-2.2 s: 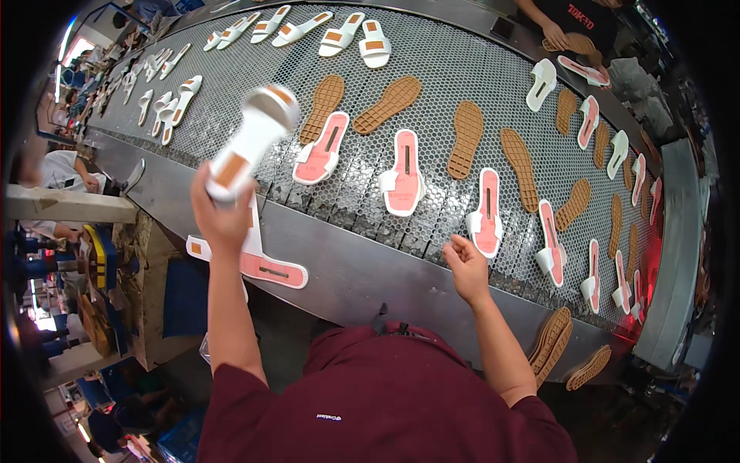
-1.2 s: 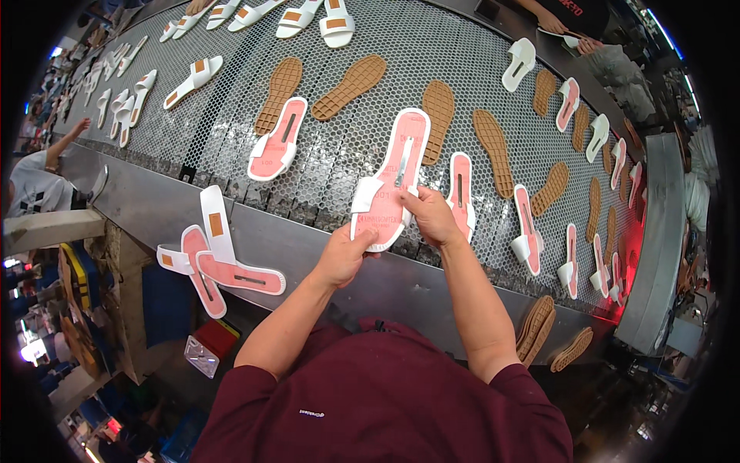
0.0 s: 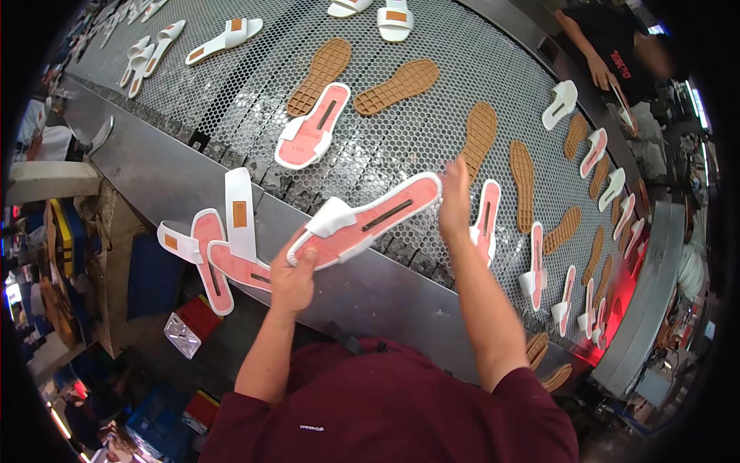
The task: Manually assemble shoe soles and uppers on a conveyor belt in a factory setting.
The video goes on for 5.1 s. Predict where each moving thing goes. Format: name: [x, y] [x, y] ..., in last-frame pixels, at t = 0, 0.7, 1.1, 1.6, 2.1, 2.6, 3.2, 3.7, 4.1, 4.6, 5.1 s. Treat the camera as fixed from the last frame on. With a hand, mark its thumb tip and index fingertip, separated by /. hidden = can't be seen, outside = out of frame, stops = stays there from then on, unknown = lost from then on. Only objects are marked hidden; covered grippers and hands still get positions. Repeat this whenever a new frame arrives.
white sandal upper with pink underside: [364, 220] [358, 281] [396, 295] [408, 282] [426, 299] [430, 306] [426, 313] [432, 314] [433, 320] [427, 324] [438, 337]
brown rubber sole: [397, 87] [406, 150] [450, 285] [430, 308] [431, 310] [435, 317] [426, 322] [436, 322] [441, 330] [453, 341] [452, 351]
left hand: [315, 250]/[317, 243] [335, 263]/[340, 251] [395, 267]/[398, 260] [431, 288]/[425, 264] [438, 287]/[437, 274] [441, 291]/[442, 288] [448, 354]/[469, 331] [454, 349]/[472, 322] [458, 355]/[474, 327] [456, 361]/[474, 331] [461, 366]/[477, 342]
right hand: [440, 170]/[446, 155] [407, 180]/[417, 160] [454, 303]/[445, 292] [434, 319]/[426, 311] [430, 319]/[422, 312] [434, 329]/[427, 322] [454, 336]/[450, 323] [476, 321]/[460, 326] [479, 328]/[462, 333] [480, 333]/[464, 340] [475, 357]/[470, 349]

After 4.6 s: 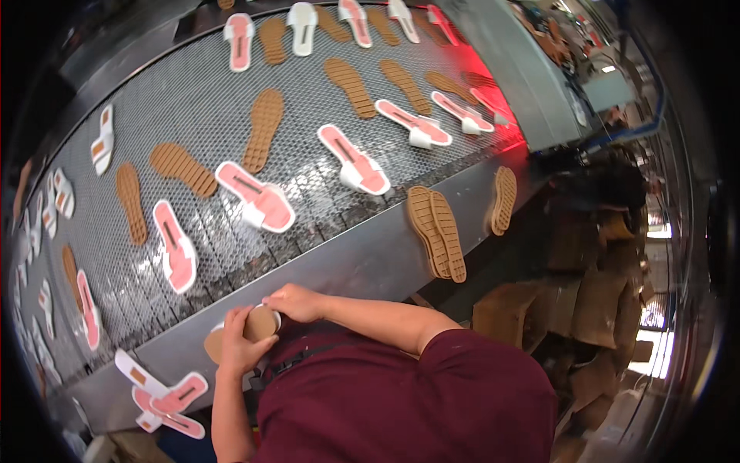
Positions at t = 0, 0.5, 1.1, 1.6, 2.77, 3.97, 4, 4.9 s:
white sandal upper with pink underside: [243, 330] [252, 333] [86, 296] stops
white sandal upper with pink underside: [175, 245] [175, 245] [175, 245] [156, 289] [260, 309] [284, 291] [285, 291] [304, 297]
brown rubber sole: [131, 203] [131, 203] [131, 203] [131, 203] [271, 252] [296, 294] [296, 293] [308, 304]
left hand: [274, 340]/[253, 307] [287, 338]/[266, 311] [172, 308]/[175, 309] [139, 326]/[142, 322] [227, 296]/[231, 288] [266, 275]/[265, 267] [266, 275]/[266, 267] [283, 285]/[276, 279]
right hand: [264, 300]/[269, 315] [275, 326]/[278, 318] [231, 257]/[234, 235] [193, 205]/[195, 169] [286, 269]/[276, 264] [306, 301]/[302, 300] [307, 301]/[303, 300] [325, 307]/[327, 303]

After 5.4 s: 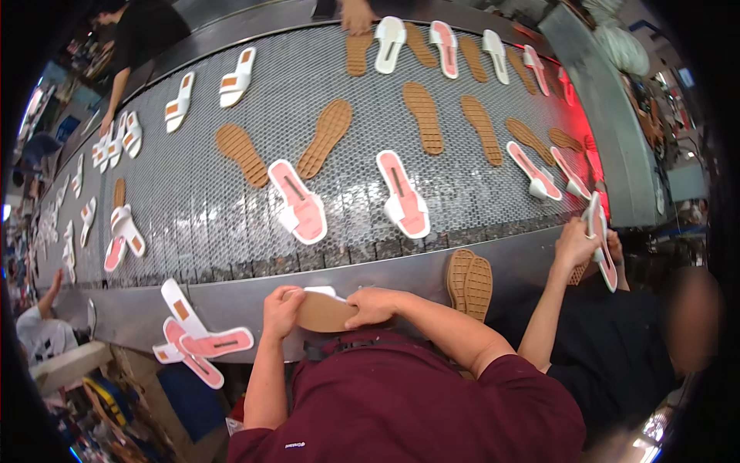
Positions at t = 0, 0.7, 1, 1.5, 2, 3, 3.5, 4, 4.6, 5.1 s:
white sandal upper with pink underside: [325, 302] [322, 299] [327, 299] [341, 304] [350, 306] [142, 202] stops
brown rubber sole: [325, 311] [333, 306] [338, 306] [349, 310] [358, 311] hidden hidden hidden hidden hidden
white sandal upper with pink underside: [297, 201] [297, 201] [297, 201] [297, 201] [297, 201] [296, 202] [341, 232] [386, 240] [406, 249] [398, 257]
left hand: [300, 292]/[298, 292] [367, 319]/[361, 289] [368, 317]/[362, 289] [380, 323]/[373, 288] [390, 320]/[384, 289] [301, 236]/[308, 241] [320, 281]/[332, 275] [385, 296]/[352, 281] [366, 283]/[335, 272] [333, 279]/[341, 265]
right hand: [351, 325]/[355, 313] [368, 286]/[365, 285] [373, 289]/[368, 301] [391, 292]/[380, 301] [392, 301]/[391, 303] [360, 234]/[362, 222] [359, 242]/[347, 234] [388, 250]/[379, 247] [393, 271]/[385, 264] [381, 275]/[371, 281]

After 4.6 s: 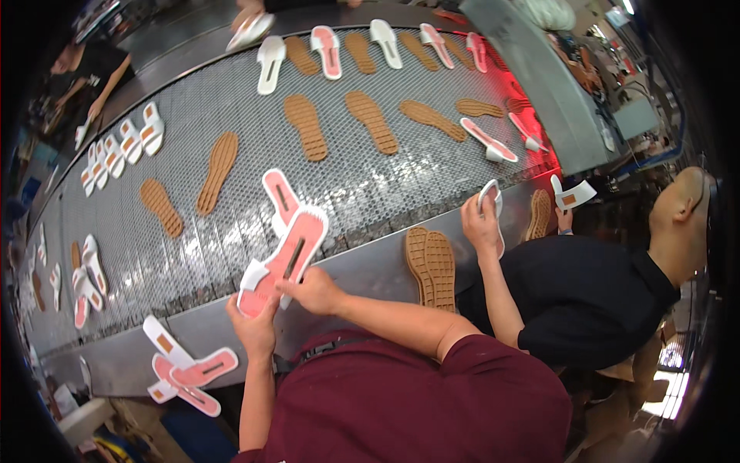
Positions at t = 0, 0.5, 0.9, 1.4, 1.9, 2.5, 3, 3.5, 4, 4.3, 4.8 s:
white sandal upper with pink underside: [283, 262] [277, 270] [195, 305] [216, 306] [277, 291] [302, 261] [320, 252] [334, 249] [346, 252] [353, 256] [346, 259]
brown rubber sole: [162, 207] [162, 207] [162, 207] [164, 200] [269, 230] [338, 256] [331, 264] [340, 264] [345, 268] [349, 271] [337, 278]
white sandal upper with pink underside: [281, 200] [281, 200] [274, 199] [253, 153] stops
left hand: [268, 298]/[242, 293] [232, 300]/[239, 286] [178, 310]/[179, 299] [234, 314]/[238, 305] [249, 283]/[255, 280] [290, 248]/[291, 235] [308, 243]/[308, 235] [312, 240]/[315, 235] [324, 244]/[318, 237] [319, 251]/[316, 246] [393, 275]/[384, 246]
right hand: [280, 284]/[275, 278] [275, 289]/[271, 295] [267, 258]/[263, 228] [174, 244]/[172, 214] [278, 247]/[264, 237] [345, 264]/[338, 262] [340, 275]/[336, 272] [347, 273]/[343, 272] [358, 277]/[356, 276] [371, 279]/[370, 272] [381, 255]/[373, 249]

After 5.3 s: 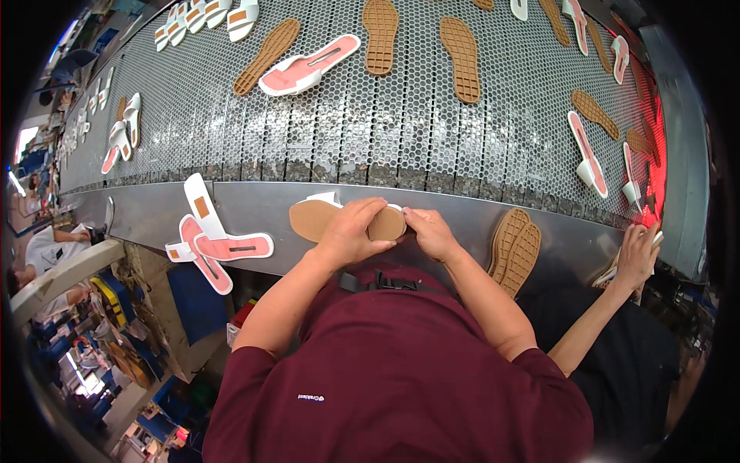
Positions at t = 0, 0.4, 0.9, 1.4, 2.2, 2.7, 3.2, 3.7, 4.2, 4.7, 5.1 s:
white sandal upper with pink underside: [345, 215] [350, 217] [345, 212] [165, 84] stops
white sandal upper with pink underside: [309, 66] [309, 66] [309, 66] [309, 65] [323, 139] [373, 176] [400, 183] [392, 190] [323, 197] [343, 199] [358, 203]
brown rubber sole: [266, 57] [266, 57] [266, 57] [266, 57] [266, 57] [266, 57] [266, 57] [266, 57] [266, 57] [321, 50] [385, 31]
left hand: [388, 243]/[384, 201] [395, 247]/[393, 206] [388, 237]/[384, 200] [242, 140]/[238, 142] [267, 124]/[282, 124] [346, 173]/[323, 135] [386, 196]/[332, 121] [354, 156]/[356, 145] [294, 183]/[303, 181] [312, 178]/[321, 176] [316, 173]/[325, 169]
right hand: [405, 210]/[390, 219] [409, 216]/[397, 226] [389, 222]/[389, 213] [342, 89]/[344, 49] [330, 121]/[352, 141] [378, 156]/[386, 174] [399, 157]/[402, 174] [392, 168]/[400, 187] [255, 91]/[260, 59] [333, 80]/[329, 65] [370, 57]/[379, 43]

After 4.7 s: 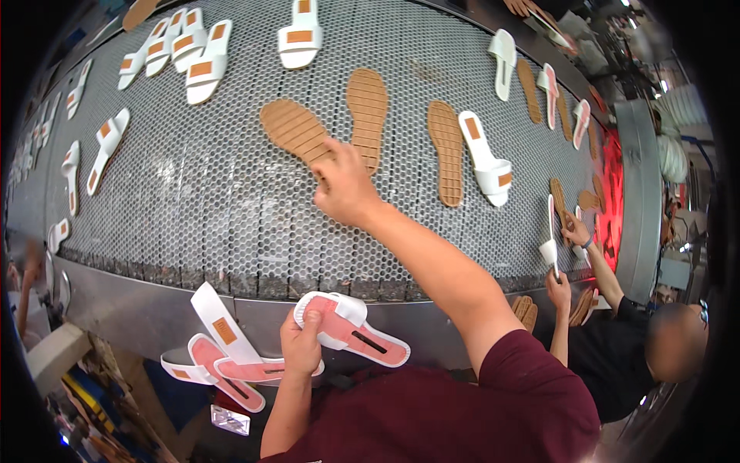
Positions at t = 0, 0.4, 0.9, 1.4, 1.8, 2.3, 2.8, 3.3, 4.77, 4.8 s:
white sandal upper with pink underside: [351, 330] [370, 327] [388, 330] [399, 347] [399, 336] [428, 349] [440, 349] [469, 339] [498, 316] [499, 316]
brown rubber sole: [306, 139] [376, 111] [439, 145] [437, 152] [449, 175] [483, 275] [538, 317] [550, 339] [486, 322] [486, 322]
brown rubber sole: [367, 118] [376, 108] [441, 145] [439, 150] [450, 172] [483, 271] [533, 311] [542, 336] [560, 336] [560, 336]
brown rubber sole: [446, 152] [446, 152] [446, 152] [455, 142] [460, 170] [493, 272] [537, 312] [540, 336] [556, 336] [556, 336]
left hand: [315, 309]/[320, 301] [318, 303]/[324, 294] [333, 300]/[338, 291] [347, 310]/[350, 300] [342, 297]/[348, 288] [379, 308]/[382, 303] [396, 322]/[397, 310] [436, 303]/[432, 293] [480, 296]/[472, 289] [481, 297]/[474, 289]
right hand: [322, 183]/[318, 164] [357, 146]/[367, 128] [435, 180]/[441, 158] [437, 183]/[452, 157] [453, 206]/[463, 180] [481, 291]/[473, 268] [522, 347]/[535, 324] [544, 358]/[550, 348] [476, 331]/[467, 329] [477, 331]/[467, 329]

